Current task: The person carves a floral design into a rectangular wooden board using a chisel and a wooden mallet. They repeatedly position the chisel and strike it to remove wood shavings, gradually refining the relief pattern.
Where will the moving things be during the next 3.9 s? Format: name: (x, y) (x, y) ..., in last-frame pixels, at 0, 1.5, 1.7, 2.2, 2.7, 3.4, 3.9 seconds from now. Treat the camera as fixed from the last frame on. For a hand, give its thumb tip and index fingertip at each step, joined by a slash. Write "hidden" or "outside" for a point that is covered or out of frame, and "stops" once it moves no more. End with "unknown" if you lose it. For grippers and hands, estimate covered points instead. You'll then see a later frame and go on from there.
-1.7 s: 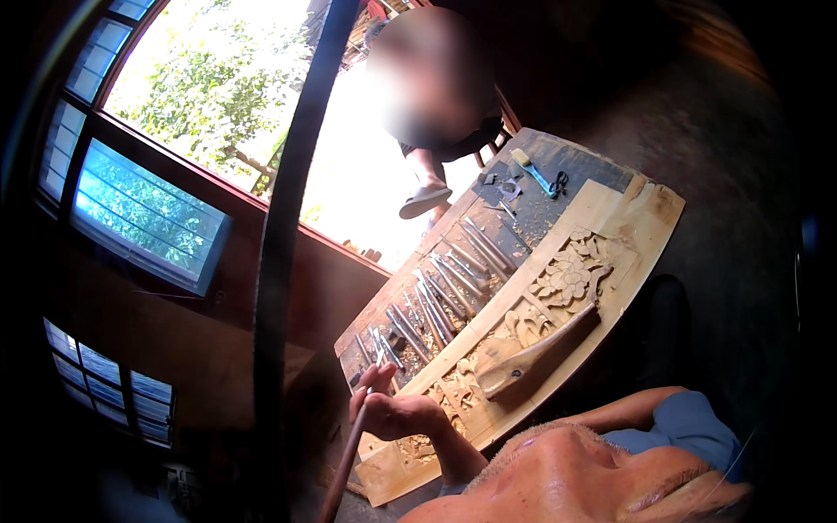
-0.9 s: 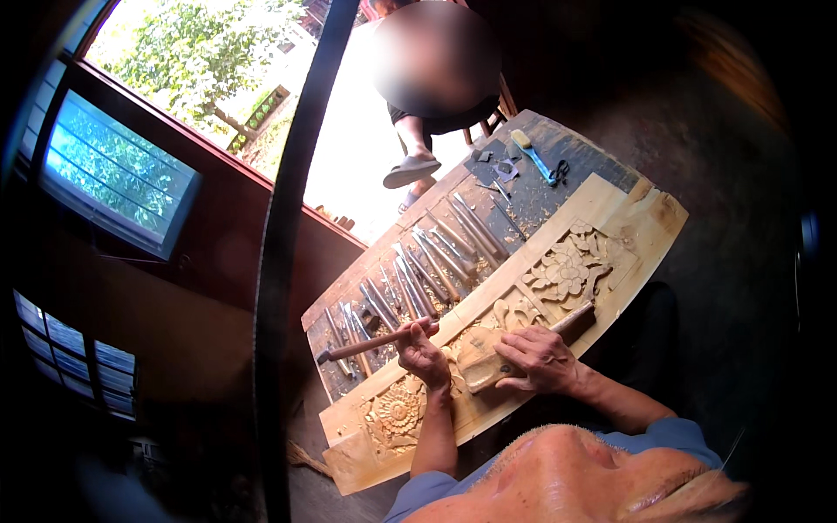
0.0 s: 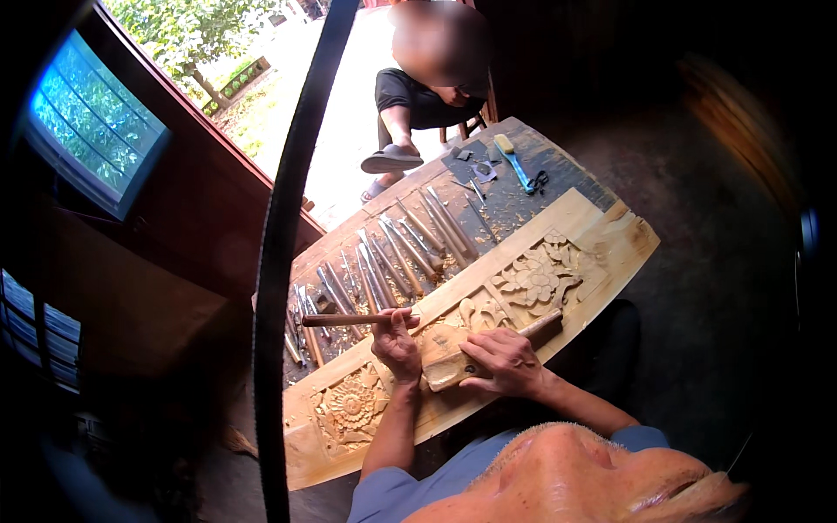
wooden mallet: (481, 357) (478, 357) (477, 357) (478, 353) (478, 348) (487, 343) (504, 333)
right hand: (465, 381)/(466, 345) (465, 382)/(466, 344) (465, 382)/(466, 344) (467, 381)/(468, 344) (466, 387)/(469, 347) (477, 371)/(468, 346) (483, 382)/(470, 348)

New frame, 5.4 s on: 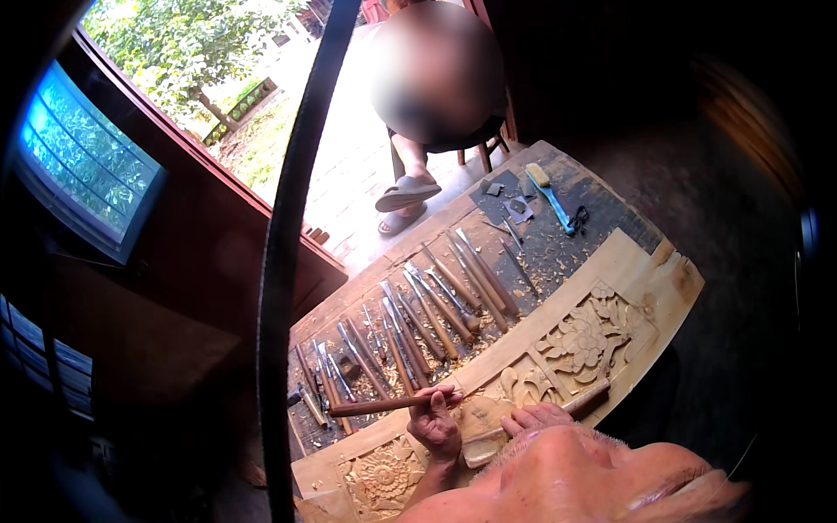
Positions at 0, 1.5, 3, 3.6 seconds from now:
right hand: (525, 441)/(511, 420) (518, 442)/(507, 417) (502, 455)/(509, 416) (502, 456)/(508, 415)

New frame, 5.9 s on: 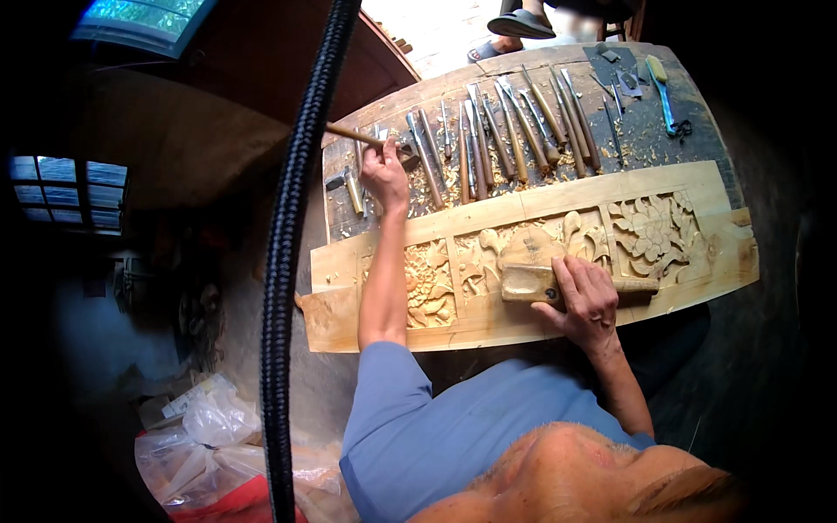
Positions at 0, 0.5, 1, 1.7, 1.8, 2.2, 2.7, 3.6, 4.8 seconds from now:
long wooden-handled chisel: (366, 139) (376, 257) (577, 320) (596, 274) (589, 273) (580, 278) (579, 280) (524, 337) (424, 315)
wooden mallet: (560, 284) (558, 285) (590, 292) (562, 293) (555, 287) (544, 278) (544, 277) (556, 299) (553, 284)
left hand: (390, 139)/(390, 144) (433, 233)/(430, 224) (547, 278)/(557, 263) (542, 254)/(527, 204) (535, 250)/(516, 200) (338, 279)/(319, 270) (451, 290)/(421, 246) (508, 315)/(507, 301) (453, 296)/(462, 286)
right hand: (539, 303)/(559, 257) (537, 303)/(559, 259) (553, 348)/(568, 299) (575, 305)/(585, 282) (571, 300)/(578, 279) (573, 300)/(570, 279) (574, 303)/(571, 285) (524, 353)/(516, 335) (561, 311)/(573, 277)

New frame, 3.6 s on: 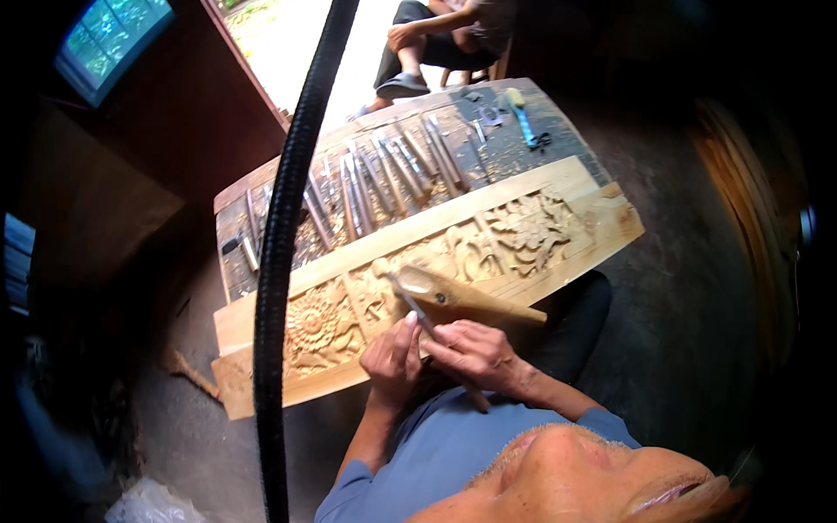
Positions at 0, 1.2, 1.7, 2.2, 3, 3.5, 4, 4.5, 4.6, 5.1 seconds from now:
long wooden-handled chisel: (438, 343) (337, 349) (334, 348) (333, 345) (330, 337) (322, 336) (323, 281) (317, 248) (319, 249) (315, 255)
wooden mallet: (458, 299) (452, 294) (451, 295) (451, 293) (449, 291) (445, 293) stops
left hand: (417, 328)/(413, 312) (361, 324)/(366, 316) (365, 322)/(369, 313) (367, 318)/(370, 311) (366, 315)/(367, 308) (359, 314)/(361, 306) (364, 255)/(366, 242) (358, 227)/(359, 220) (358, 228)/(359, 221) (361, 242)/(357, 230)
right hand: (443, 359)/(431, 341) (466, 318)/(469, 280) (464, 318)/(468, 281) (465, 318)/(469, 282) (462, 317)/(467, 282) (466, 312)/(463, 283) (458, 309)/(460, 282) (472, 305)/(465, 281) stops

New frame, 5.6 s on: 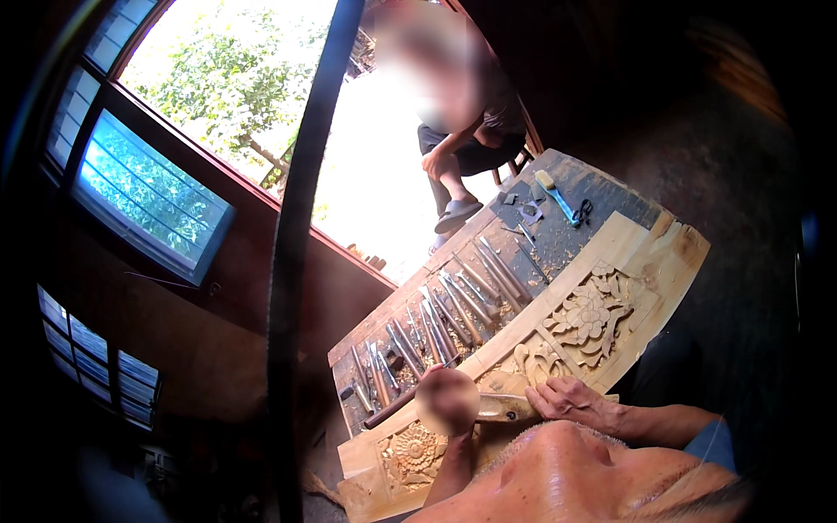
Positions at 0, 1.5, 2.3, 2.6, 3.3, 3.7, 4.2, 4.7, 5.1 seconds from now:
long wooden-handled chisel: (405, 396) (412, 394) (422, 390) (425, 389) (432, 385) (435, 383) stops
wooden mallet: (523, 408) (524, 375) (625, 353) (610, 383) (568, 418) (570, 411) (568, 410) (567, 404) (591, 378)
left hand: (437, 375)/(436, 368) (441, 373)/(442, 366) (458, 370)/(457, 361) (460, 370)/(458, 363) (465, 368)/(466, 362) (467, 367)/(469, 361) (471, 368)/(474, 363) (478, 365)/(480, 360) (479, 366)/(479, 361)
right hand: (553, 418)/(535, 385) (549, 402)/(545, 367) (575, 383)/(581, 351) (572, 390)/(578, 356) (550, 418)/(559, 390) (545, 424)/(556, 387) (548, 426)/(556, 391) (548, 417)/(551, 387) (557, 411)/(552, 389)

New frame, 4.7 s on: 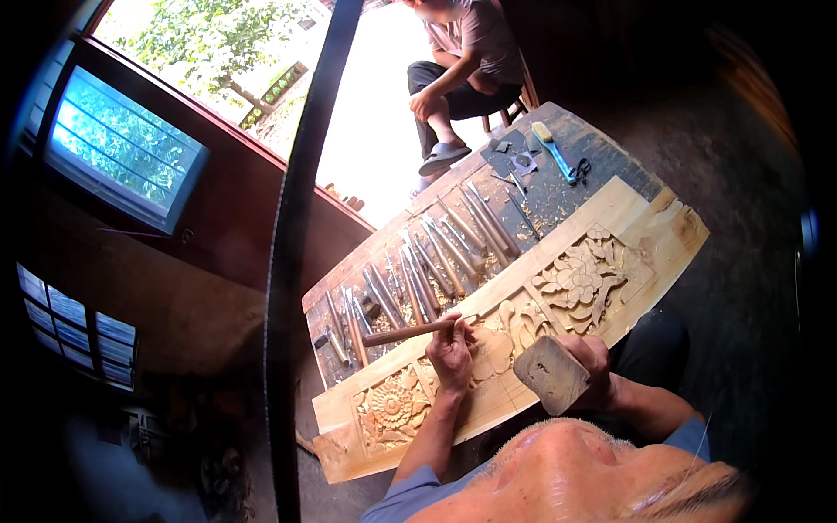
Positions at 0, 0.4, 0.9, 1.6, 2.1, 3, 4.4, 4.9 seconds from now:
long wooden-handled chisel: (417, 329) (418, 336) (416, 322) (419, 315) (425, 308) stops
wooden mallet: (556, 374) (580, 347) (522, 380) stops
right hand: (534, 385)/(541, 355) (542, 378)/(538, 353) (534, 403)/(518, 391) (525, 422)/(504, 395) (527, 422)/(514, 395) stops

